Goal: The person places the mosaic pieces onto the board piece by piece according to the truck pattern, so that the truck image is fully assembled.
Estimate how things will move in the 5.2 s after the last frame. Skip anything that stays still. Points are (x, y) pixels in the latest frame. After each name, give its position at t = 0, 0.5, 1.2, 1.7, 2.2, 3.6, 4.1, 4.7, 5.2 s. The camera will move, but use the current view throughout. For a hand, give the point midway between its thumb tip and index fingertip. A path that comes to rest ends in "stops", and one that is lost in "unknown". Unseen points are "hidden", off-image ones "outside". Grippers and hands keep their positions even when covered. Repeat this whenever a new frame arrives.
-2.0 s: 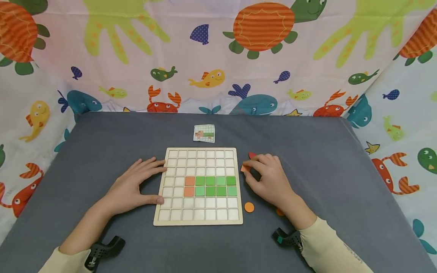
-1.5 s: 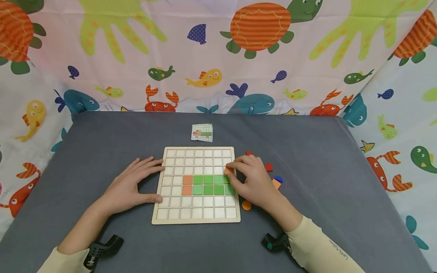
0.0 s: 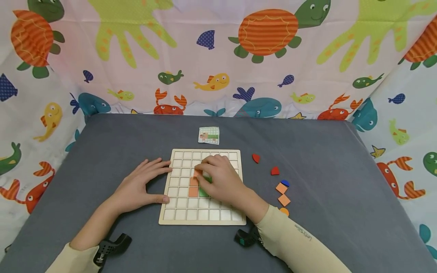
red quarter-circle tile: (256, 158) (256, 158) (256, 158) (256, 158) (256, 158) (252, 157) (251, 158) (247, 159) (234, 164)
right hand: (198, 173) (195, 171) (196, 170) (208, 167) (225, 164) (251, 157) (251, 158) (247, 159) (233, 164)

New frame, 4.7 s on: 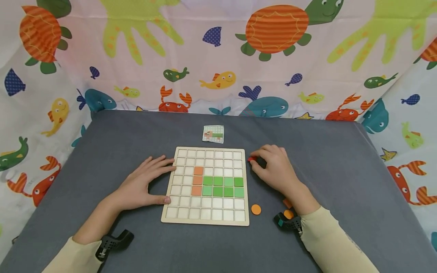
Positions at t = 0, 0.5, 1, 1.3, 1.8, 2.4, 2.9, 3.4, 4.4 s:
red quarter-circle tile: (252, 159) (238, 164) (222, 169) (205, 172) (191, 171) stops
right hand: (252, 158) (237, 163) (221, 170) (205, 172) (192, 170) (192, 170) (191, 170) (191, 170) (207, 168)

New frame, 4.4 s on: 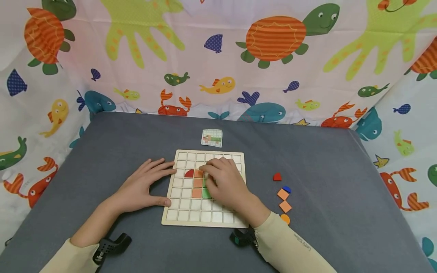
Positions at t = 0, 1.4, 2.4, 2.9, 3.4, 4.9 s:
red quarter-circle tile: (277, 177) hidden (277, 177) (276, 178) (272, 177) (226, 178)
right hand: (206, 171) (246, 172) (274, 175) (274, 176) (271, 175) (225, 178)

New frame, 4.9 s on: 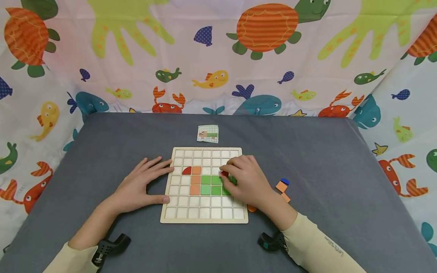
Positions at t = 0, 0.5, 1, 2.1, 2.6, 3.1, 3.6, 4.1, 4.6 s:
red quarter-circle tile: (224, 174) (207, 176) (186, 181) (175, 181) stops
right hand: (222, 174) (206, 176) (186, 179) (176, 179) (176, 180) (178, 181) (184, 182) (204, 184) (228, 183)

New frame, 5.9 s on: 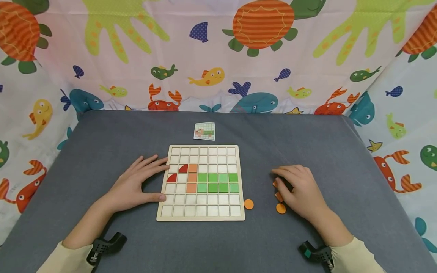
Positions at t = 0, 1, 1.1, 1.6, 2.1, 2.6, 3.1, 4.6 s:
blue semicircle tile: (282, 178) (282, 178) (281, 177) (280, 177) (278, 177) (275, 175) (260, 177) (195, 178)
right hand: (275, 175) (282, 176) (282, 177) (282, 176) (278, 177) (276, 175) (260, 176) (195, 178)

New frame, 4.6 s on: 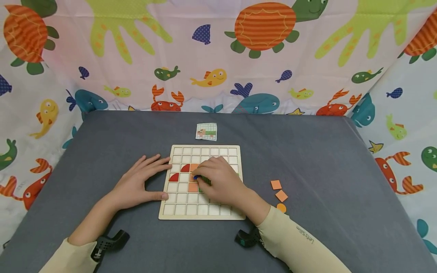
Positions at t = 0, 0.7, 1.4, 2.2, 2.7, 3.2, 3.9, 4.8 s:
blue semicircle tile: (197, 177) (183, 177) stops
right hand: (197, 178) (184, 177) (183, 177) (185, 178) (194, 182) (212, 184) (244, 181) (269, 185)

